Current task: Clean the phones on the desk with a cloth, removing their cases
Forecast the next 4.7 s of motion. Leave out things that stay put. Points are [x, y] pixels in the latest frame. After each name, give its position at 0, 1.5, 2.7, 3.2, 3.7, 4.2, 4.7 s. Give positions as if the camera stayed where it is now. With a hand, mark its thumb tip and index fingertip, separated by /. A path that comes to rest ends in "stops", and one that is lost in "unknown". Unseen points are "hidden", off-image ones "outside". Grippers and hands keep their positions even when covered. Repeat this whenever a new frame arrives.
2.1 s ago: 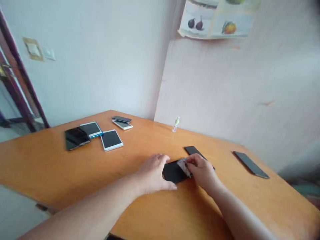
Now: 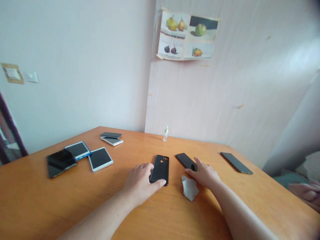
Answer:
black phone case: [161, 169] [165, 172] [164, 183] [164, 183] [165, 178] [164, 185] [165, 180]
black phone with white sticker: [187, 163] [183, 160] [172, 170] [173, 170] [183, 163] [170, 174] [168, 175]
left hand: [162, 181]/[154, 173] [163, 188]/[162, 191] [156, 160]/[155, 160] [149, 159]/[150, 156] [155, 173]/[154, 159] [150, 172]/[152, 160] [149, 173]/[154, 162]
right hand: [188, 170]/[194, 159] [189, 157]/[184, 162] [181, 165]/[174, 172] [182, 164]/[172, 173] [189, 159]/[183, 164] [175, 181]/[176, 165] [174, 184]/[175, 167]

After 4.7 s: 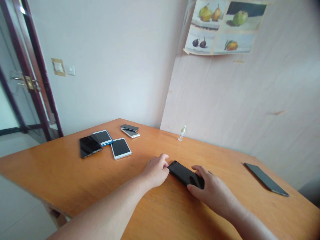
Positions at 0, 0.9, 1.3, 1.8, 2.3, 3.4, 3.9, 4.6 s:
black phone case: [183, 180] [186, 179] [185, 179] [188, 181] [189, 180] [190, 182] [190, 180] [191, 174]
left hand: [164, 170]/[170, 159] [167, 167]/[171, 154] [167, 169]/[170, 155] [172, 172]/[174, 164] [172, 173]/[173, 161] [169, 166]/[169, 160] [171, 167]/[171, 159] [174, 158]/[172, 156]
right hand: [191, 186]/[192, 168] [195, 187]/[192, 167] [194, 186]/[191, 165] [198, 175]/[196, 161] [203, 184]/[200, 174] [202, 171]/[203, 164] [192, 190]/[192, 167] [192, 181]/[195, 165]

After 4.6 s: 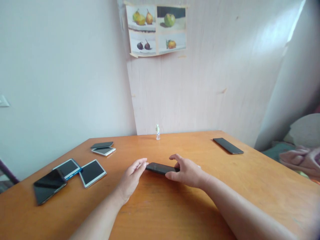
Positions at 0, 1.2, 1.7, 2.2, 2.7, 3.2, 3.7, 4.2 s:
black phone with white sticker: [162, 169] [159, 163] [212, 138] [228, 141] [225, 142] stops
left hand: [146, 163]/[148, 160] [145, 162]/[151, 160] [154, 168]/[155, 166] [156, 171]/[155, 168] [155, 171]/[154, 170] [155, 172]/[155, 171] [155, 171]/[155, 170] [155, 169]/[156, 169]
right hand: [168, 177]/[171, 160] [163, 178]/[165, 158] [212, 143]/[221, 137] [226, 145]/[238, 140] [224, 145]/[235, 140] [223, 145]/[234, 141] [223, 144]/[234, 141] [230, 134]/[228, 140]

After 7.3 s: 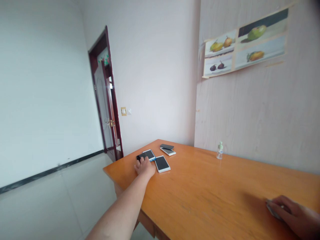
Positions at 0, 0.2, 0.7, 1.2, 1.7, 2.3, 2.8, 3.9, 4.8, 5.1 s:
small white cloth: hidden hidden hidden [284, 205] hidden hidden hidden [298, 213] stops
dark phone with glossy screen: [141, 159] [141, 159] [141, 153] [176, 154] [231, 176] [247, 183] [245, 190] [241, 193] stops
translucent brownish phone case: hidden hidden hidden [177, 154] [234, 176] [250, 182] [254, 189] [249, 189] [251, 184] [250, 177]
left hand: [152, 164]/[149, 159] [151, 164]/[148, 162] [143, 158]/[142, 155] [167, 152]/[168, 149] [213, 164]/[213, 163] [241, 191]/[244, 181] [242, 183]/[243, 185] [233, 170]/[233, 181] [234, 171]/[236, 183] [233, 168]/[232, 161]

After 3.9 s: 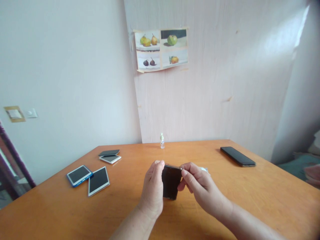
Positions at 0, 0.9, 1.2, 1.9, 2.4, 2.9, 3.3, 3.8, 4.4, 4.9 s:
dark phone with glossy screen: [170, 182] [171, 183] [171, 183] [168, 177] [151, 168] [159, 174] [170, 181] [185, 172] [179, 178] [178, 180]
translucent brownish phone case: [173, 178] [174, 171] [174, 165] [177, 163] [171, 171] [170, 172] [167, 173] [162, 173] [146, 172] [146, 172]
left hand: [164, 163]/[165, 173] [164, 163]/[168, 173] [163, 161]/[164, 154] [163, 162]/[163, 156] [139, 154]/[140, 157] [148, 158]/[149, 160] [159, 161]/[162, 163] [171, 188]/[168, 179] [175, 181]/[170, 173] [186, 196]/[177, 179]
right hand: [184, 171]/[180, 176] [183, 174]/[178, 174] [179, 173]/[177, 171] [180, 170]/[180, 174] [175, 177]/[174, 167] [173, 178]/[170, 169] [176, 173]/[172, 179] [188, 167]/[187, 174] [183, 174]/[183, 177] [181, 178]/[183, 183]

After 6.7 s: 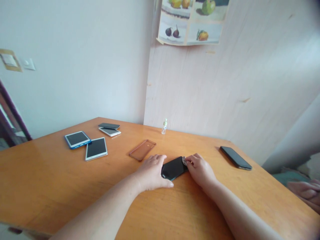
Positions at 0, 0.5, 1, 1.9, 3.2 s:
small white cloth: [185, 161] [172, 162] [164, 163] [162, 168] [181, 166]
dark phone with glossy screen: [174, 169] [168, 172] [167, 172] [176, 167] [174, 170]
left hand: [172, 186]/[167, 158] [169, 184]/[166, 158] [167, 183]/[163, 153] [161, 179]/[164, 156] [161, 171]/[164, 170]
right hand: [188, 162]/[185, 162] [176, 170]/[172, 163] [170, 173]/[166, 164] [170, 184]/[164, 169] [185, 177]/[178, 171]

